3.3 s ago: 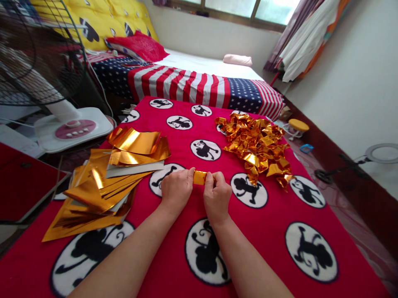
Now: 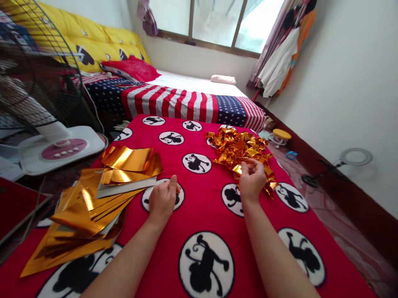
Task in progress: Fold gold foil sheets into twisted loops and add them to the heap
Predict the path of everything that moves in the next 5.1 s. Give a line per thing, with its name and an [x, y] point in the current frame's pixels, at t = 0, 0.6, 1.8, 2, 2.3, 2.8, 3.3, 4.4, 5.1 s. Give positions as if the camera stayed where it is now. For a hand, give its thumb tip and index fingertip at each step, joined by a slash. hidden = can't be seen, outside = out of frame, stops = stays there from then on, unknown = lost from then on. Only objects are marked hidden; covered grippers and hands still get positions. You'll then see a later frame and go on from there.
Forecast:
left hand: [175, 177]/[178, 194] [177, 178]/[178, 193] [177, 176]/[179, 191] [177, 176]/[178, 190] [178, 176]/[178, 190] [179, 176]/[178, 190] [179, 177]/[178, 191] [149, 174]/[140, 166] [144, 172]/[144, 172]
right hand: [243, 163]/[247, 161] [181, 195]/[179, 193] [180, 194]/[178, 193] [180, 194]/[178, 193] [180, 194]/[178, 193] [180, 194]/[178, 193] [180, 195]/[178, 194] [180, 199]/[177, 198] [180, 200]/[177, 199]

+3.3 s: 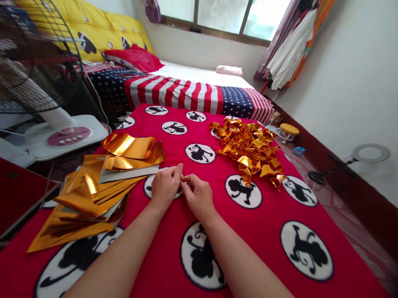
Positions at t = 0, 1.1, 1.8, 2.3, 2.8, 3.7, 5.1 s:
gold foil sheet with white back: [130, 147] [130, 147] [137, 148] [152, 135] [209, 154] [198, 182] [198, 172]
left hand: [183, 165]/[181, 180] [152, 161]/[143, 154] [147, 160]/[147, 160] [154, 151]/[152, 151] [200, 173]/[199, 173] [189, 183]/[197, 175] [192, 177]/[187, 176]
right hand: [183, 184]/[180, 183] [183, 187]/[180, 186] [183, 188]/[180, 187] [183, 186]/[181, 185] [220, 165]/[220, 160] [212, 173]/[206, 169] [210, 170]/[211, 174]

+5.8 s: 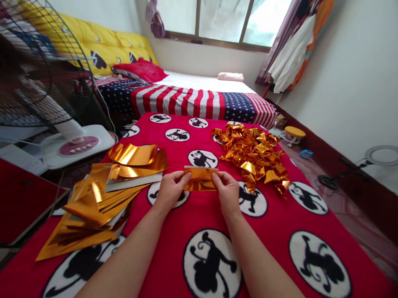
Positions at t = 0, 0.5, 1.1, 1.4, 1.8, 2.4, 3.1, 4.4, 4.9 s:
left hand: [193, 175]/[190, 183] [192, 174]/[183, 186] [191, 173]/[179, 186] [191, 173]/[180, 187] [190, 176]/[180, 190] [190, 174]/[181, 189] [190, 179]/[183, 188] [199, 187]/[195, 183] [199, 192]/[202, 184]
right hand: [213, 174]/[212, 175] [214, 174]/[212, 178] [214, 174]/[212, 179] [214, 175]/[212, 179] [212, 176]/[212, 184] [218, 176]/[216, 180] [210, 178]/[208, 183] [213, 180]/[211, 183] [214, 180]/[212, 184]

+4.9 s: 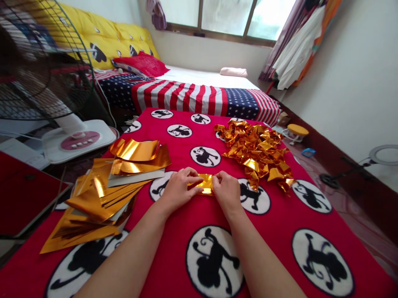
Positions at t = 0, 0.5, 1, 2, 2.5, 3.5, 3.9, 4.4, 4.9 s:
gold foil sheet with white back: [203, 184] [200, 183] [203, 184] [197, 182] [202, 184] [205, 180] [202, 183] [201, 181] [201, 175]
left hand: [201, 188]/[205, 181] [200, 187]/[201, 185] [196, 188]/[199, 186] [225, 200]/[223, 176] [196, 183]/[197, 169] [214, 193]/[219, 174] [205, 188]/[200, 171] [197, 180]/[188, 158] [196, 176]/[191, 165]
right hand: [217, 177]/[214, 180] [193, 184]/[200, 170] [177, 194]/[195, 168] [200, 199]/[202, 177] [198, 193]/[207, 173] [204, 195]/[206, 176] [206, 194]/[208, 176] [207, 185]/[217, 163] [210, 180]/[221, 162]

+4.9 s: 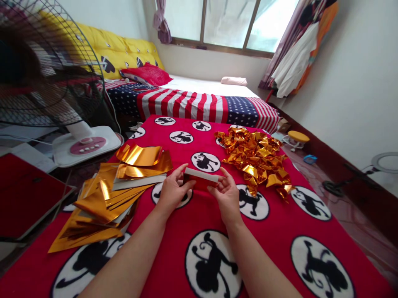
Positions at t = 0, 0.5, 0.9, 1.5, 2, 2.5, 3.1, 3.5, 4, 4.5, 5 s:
gold foil sheet with white back: [201, 180] [202, 185] [201, 183] [203, 175] [204, 173] [204, 173] [197, 166] [200, 171] [206, 169] [206, 171] [203, 178]
left hand: [196, 181]/[191, 170] [197, 181]/[196, 179] [193, 175]/[192, 182] [197, 182]/[194, 183] [202, 183]/[198, 189] [201, 184]/[196, 191] [192, 175]/[189, 186] [203, 187]/[202, 187] [196, 179]/[192, 183] [194, 178]/[187, 161] [196, 185]/[197, 183]
right hand: [209, 185]/[220, 168] [215, 180]/[215, 175] [215, 180]/[216, 180] [210, 183]/[212, 180] [203, 185]/[206, 186] [208, 185]/[210, 191] [214, 181]/[212, 184] [207, 183]/[205, 187] [211, 183]/[211, 188] [212, 183]/[211, 183] [223, 176]/[218, 171]

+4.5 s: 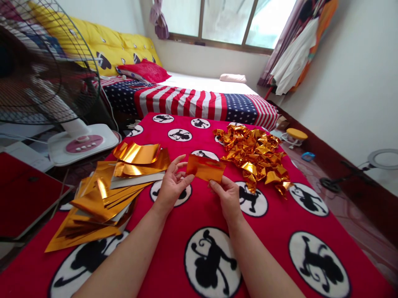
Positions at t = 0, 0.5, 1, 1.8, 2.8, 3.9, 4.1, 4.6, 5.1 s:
gold foil sheet with white back: [205, 169] [202, 176] [207, 180] [197, 180] [195, 177] [196, 182] stops
left hand: [193, 176]/[185, 159] [195, 183]/[196, 181] [192, 190]/[202, 190] [187, 190]/[196, 184] [189, 186]/[192, 187] [188, 189]/[187, 191] [188, 190]/[185, 192] [185, 186]/[183, 190] [185, 185]/[183, 190]
right hand: [211, 181]/[210, 181] [223, 174]/[217, 169] [215, 175]/[213, 177] [221, 189]/[207, 181] [207, 183]/[206, 189] [210, 191]/[212, 198] [210, 190]/[212, 197] [212, 191]/[212, 196] [213, 189]/[212, 196]

